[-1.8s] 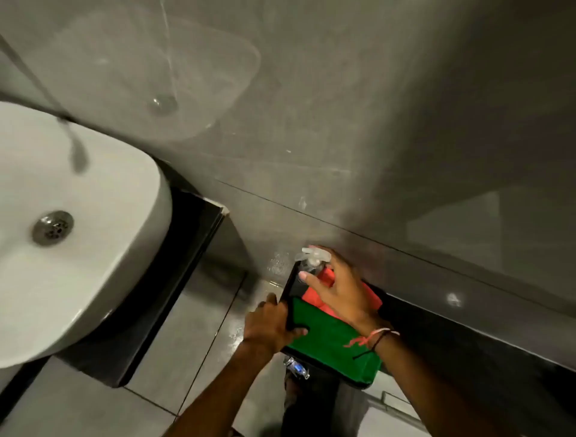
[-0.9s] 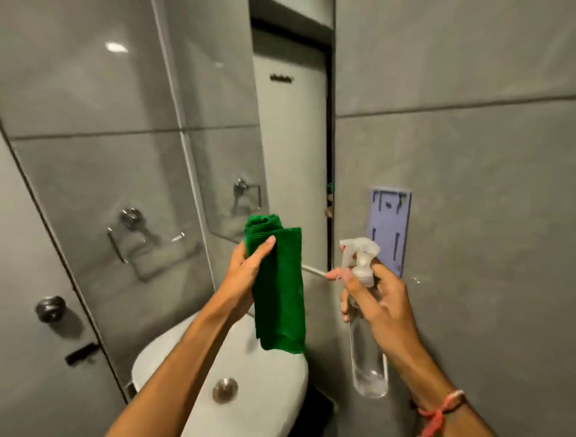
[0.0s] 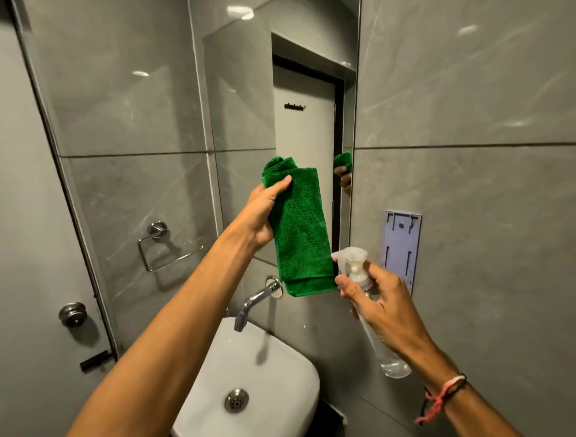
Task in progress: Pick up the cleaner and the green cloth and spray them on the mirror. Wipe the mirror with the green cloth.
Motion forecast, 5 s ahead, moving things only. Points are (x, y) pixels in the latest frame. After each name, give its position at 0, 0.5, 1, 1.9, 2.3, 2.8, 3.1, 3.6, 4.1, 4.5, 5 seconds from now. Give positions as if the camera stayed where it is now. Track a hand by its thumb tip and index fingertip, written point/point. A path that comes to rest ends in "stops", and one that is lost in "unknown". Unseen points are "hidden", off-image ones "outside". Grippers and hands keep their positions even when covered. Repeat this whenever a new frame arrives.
clear spray bottle: (373, 315) outside outside hidden hidden hidden hidden hidden hidden hidden hidden
green cloth: (300, 229) (346, 324) (330, 351) (318, 201) (306, 99) (328, 6) (255, 43) (234, 214) (255, 218) (339, 45) (269, 249)
left hand: (294, 181)/(301, 182) (343, 280)/(348, 278) (329, 309)/(333, 305) (285, 175)/(297, 163) (286, 70)/(261, 45) outside (252, 17)/outside (226, 200)/(214, 198) (247, 202)/(233, 202) (358, 41)/(345, 3) (259, 239)/(246, 236)
right hand: (337, 277)/(336, 274) outside outside (319, 140)/(316, 142) (371, 59)/(384, 32) (377, 32)/outside (366, 33)/outside (360, 32)/outside (361, 36)/outside (410, 9)/outside (392, 43)/outside

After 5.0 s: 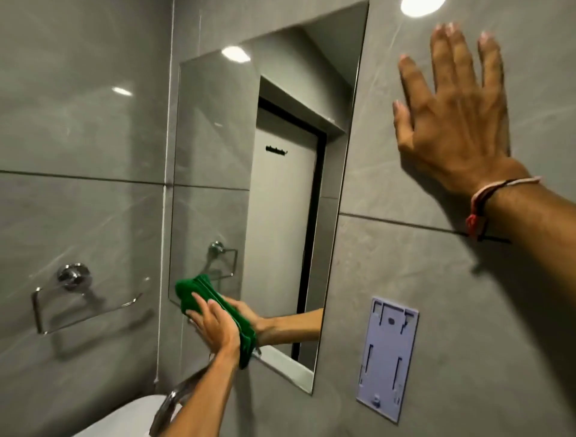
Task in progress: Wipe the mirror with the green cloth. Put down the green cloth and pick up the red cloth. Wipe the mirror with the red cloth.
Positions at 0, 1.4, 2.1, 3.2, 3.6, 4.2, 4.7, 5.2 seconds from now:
green cloth: (220, 315) (490, 232) outside outside outside hidden hidden hidden
red cloth: outside outside outside outside outside (336, 394) (245, 138) (345, 54)
left hand: (208, 301)/(193, 294) (405, 263)/(391, 227) outside outside outside unknown
right hand: (398, 100)/(414, 42) outside outside outside outside (283, 343)/(303, 293) (372, 168)/(405, 93) (389, 125)/(415, 61)

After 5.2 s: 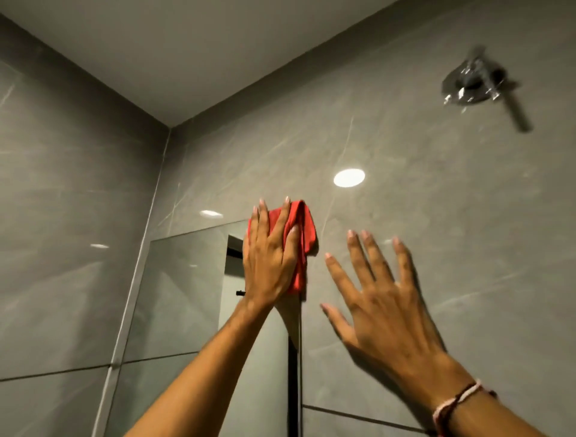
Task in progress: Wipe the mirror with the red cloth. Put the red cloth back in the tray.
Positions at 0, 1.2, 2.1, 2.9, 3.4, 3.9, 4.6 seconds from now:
red cloth: (286, 243) outside (191, 430) (273, 417) outside outside hidden
left hand: (293, 229)/(281, 199) outside (194, 420)/(173, 389) (300, 428)/(274, 377) outside outside unknown
right hand: (329, 309)/(338, 256) (308, 302)/(315, 249) (326, 295)/(329, 246) (323, 301)/(327, 251) (323, 336)/(327, 288) outside unknown

